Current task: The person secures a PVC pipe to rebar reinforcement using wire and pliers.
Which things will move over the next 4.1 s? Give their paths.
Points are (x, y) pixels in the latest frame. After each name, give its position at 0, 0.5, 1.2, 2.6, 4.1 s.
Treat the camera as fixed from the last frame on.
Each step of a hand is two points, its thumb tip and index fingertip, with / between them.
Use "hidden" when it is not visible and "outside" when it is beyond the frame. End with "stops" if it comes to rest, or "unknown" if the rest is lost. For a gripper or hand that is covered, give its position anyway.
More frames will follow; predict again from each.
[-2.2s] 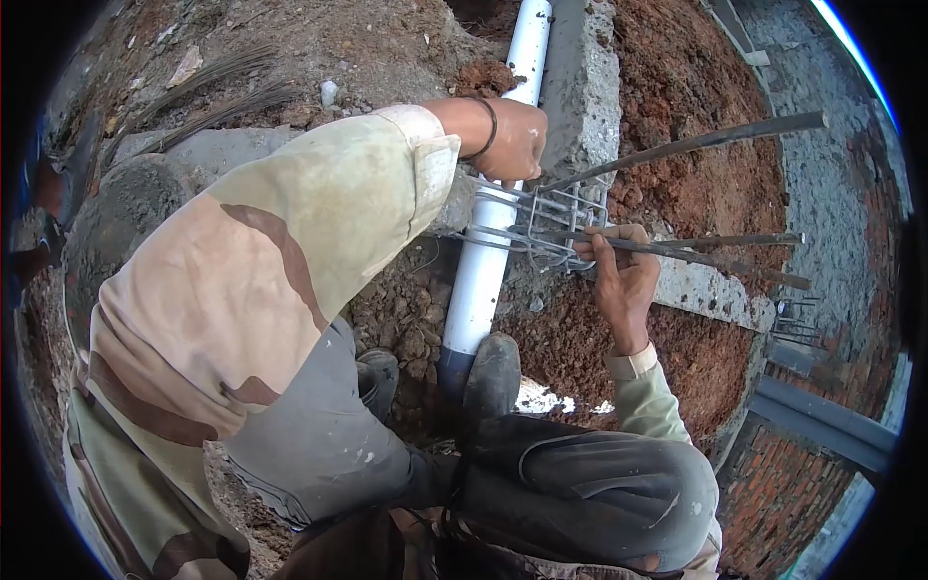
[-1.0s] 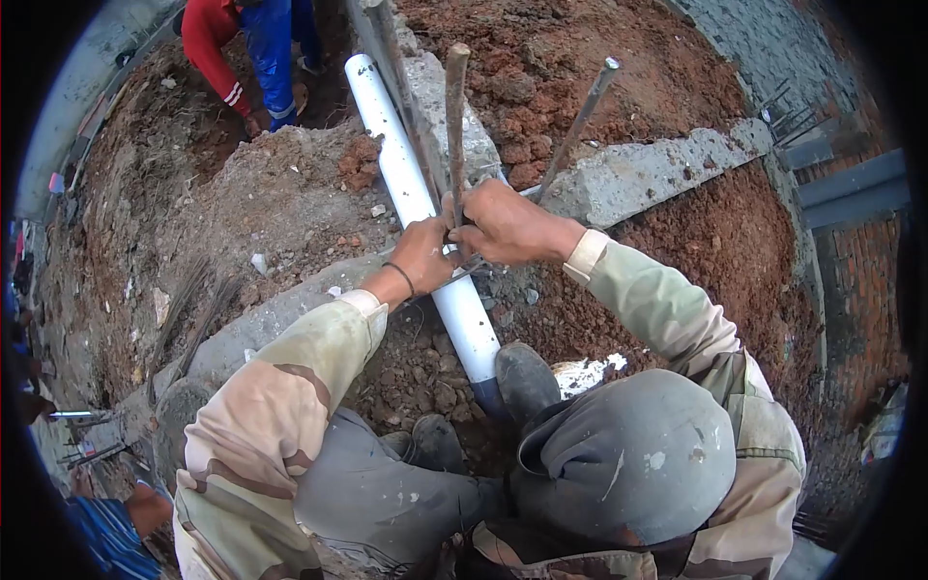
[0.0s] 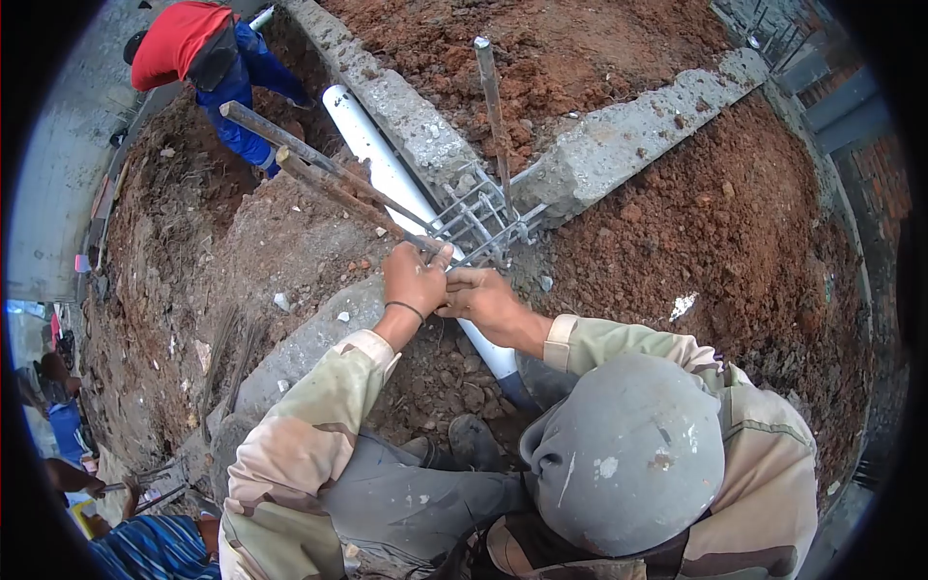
thin tie wire: (447, 270) (439, 293) (475, 270) (446, 275) (447, 268)
right hand: (450, 304)/(429, 282) (449, 323)/(440, 298) (494, 280)/(479, 292) (451, 275)/(449, 275) (455, 268)/(463, 289)

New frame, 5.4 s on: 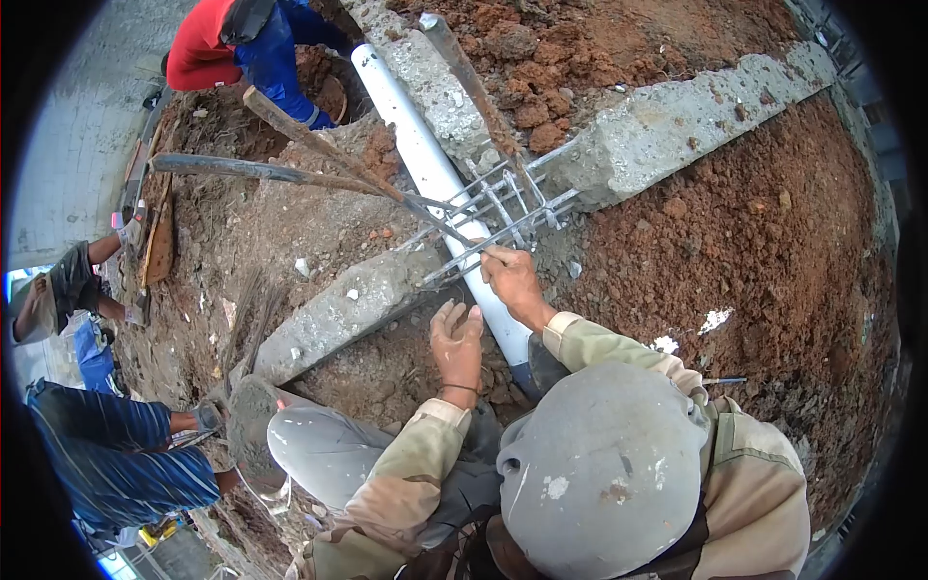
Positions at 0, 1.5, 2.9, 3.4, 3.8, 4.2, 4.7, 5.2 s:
thin tie wire: (476, 261) (463, 269) (470, 254) (469, 232) (471, 232) (469, 235) (470, 233) (479, 254)
left hand: (472, 307)/(451, 295) (458, 302)/(455, 317) (460, 229)/(459, 239) (456, 229)/(459, 233) (451, 225)/(460, 229) (454, 228)/(466, 231) (443, 212)/(461, 230) (455, 232)/(459, 236)
right hand: (485, 261)/(485, 276) (482, 252)/(472, 248) (469, 265)/(470, 265) (468, 221)/(470, 219) (473, 220)/(468, 220) (467, 234)/(461, 223) (477, 233)/(466, 230) (494, 267)/(491, 264)

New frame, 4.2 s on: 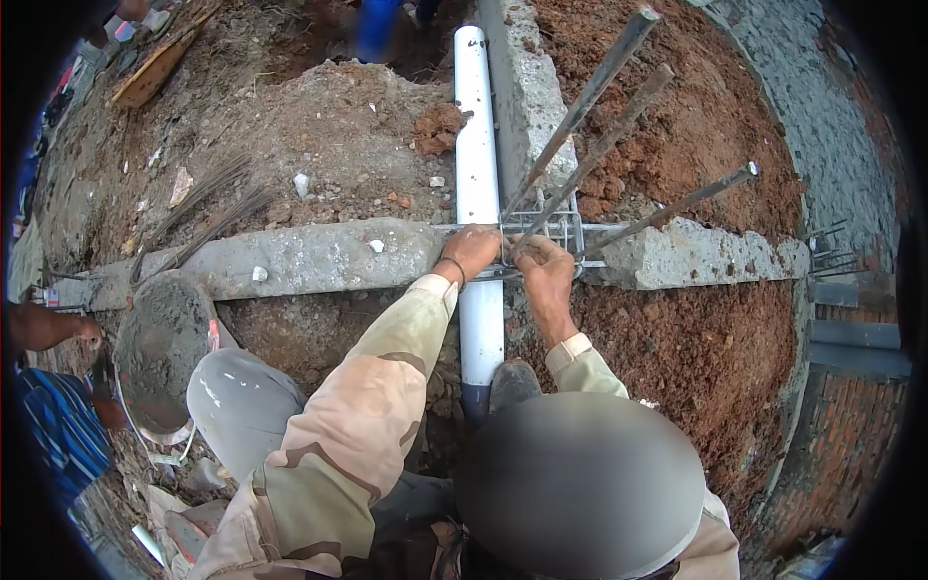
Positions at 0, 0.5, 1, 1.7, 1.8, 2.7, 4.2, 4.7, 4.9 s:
thin tie wire: (509, 252) (512, 252) (506, 272) (498, 276) (499, 275) (489, 274) (488, 279) (483, 285) (489, 274)
left hand: (495, 238)/(497, 246) (504, 221)/(498, 243) (492, 242)/(490, 247) (482, 258)/(485, 251) (485, 259)/(484, 251) (488, 261)/(480, 262) (478, 286)/(471, 286) (497, 309)/(495, 306) (495, 312)/(495, 311)
right hand: (518, 252)/(516, 239) (521, 255)/(512, 247) (520, 291)/(516, 287) (520, 295)/(512, 291) (521, 298)/(512, 295) (506, 284)/(495, 292) (502, 281)/(500, 284) (496, 287)/(492, 285) (484, 291)/(493, 281)

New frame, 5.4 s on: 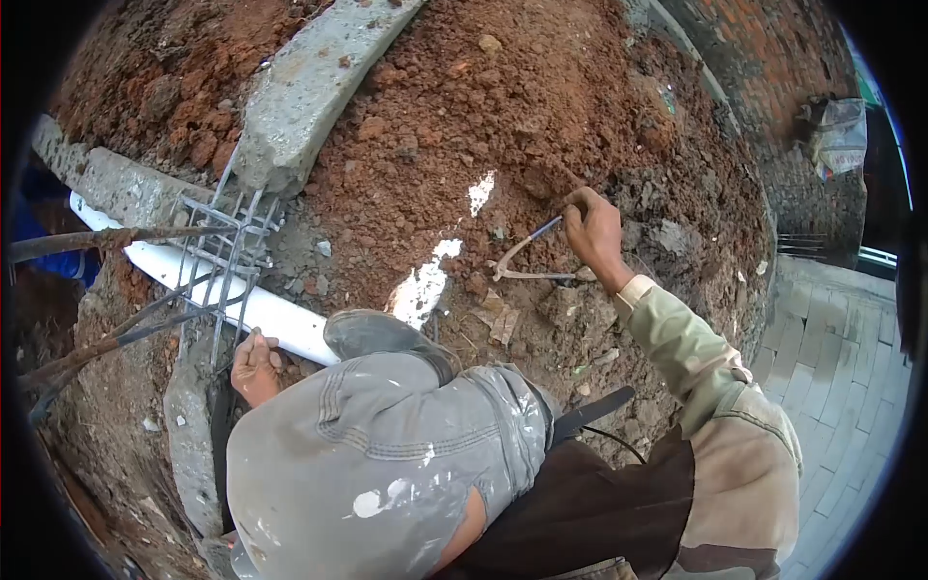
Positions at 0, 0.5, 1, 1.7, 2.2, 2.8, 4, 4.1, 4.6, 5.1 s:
metal pincer pliers: (571, 183) (489, 224) (403, 272) (264, 340) (256, 338) (267, 332) (280, 323) (278, 329) (288, 318) (287, 295)
thin tie wire: (239, 322) (238, 333) (238, 330) (230, 335) (227, 331) (230, 324) (231, 314) (226, 316) (230, 305) (235, 296)
left hand: (258, 335)/(258, 330) (253, 344)/(257, 337) (261, 342)/(264, 336) (255, 351)/(260, 349) (255, 356)/(255, 349) (263, 359)/(259, 354) (253, 298)/(267, 304) (251, 302)/(264, 309) (253, 284)/(272, 291) (242, 284)/(266, 282)
right hand: (571, 211)/(568, 201) (533, 255)/(519, 231) (431, 314)/(439, 310) (292, 370)/(275, 361) (288, 363)/(270, 358) (289, 353)/(287, 342) (296, 341)/(299, 319) (296, 354)/(301, 333) (309, 366)/(318, 353) (314, 304)/(310, 287)

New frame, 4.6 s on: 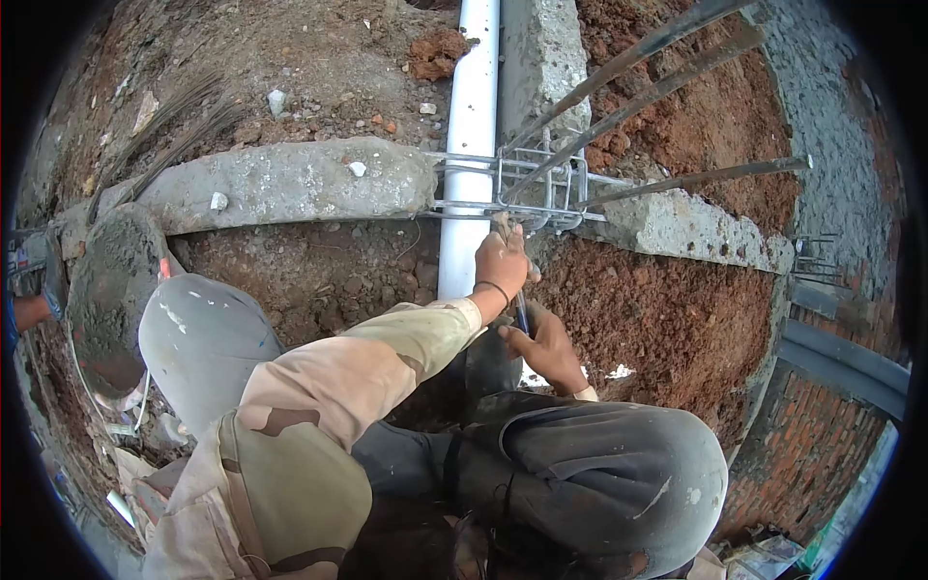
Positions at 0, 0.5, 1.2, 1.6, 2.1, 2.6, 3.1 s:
right hand: (501, 327)/(501, 325) (533, 302)/(546, 293) (510, 321)/(509, 324) (529, 304)/(511, 322) (524, 303)/(503, 318) (522, 305)/(509, 325) (514, 307)/(509, 312)

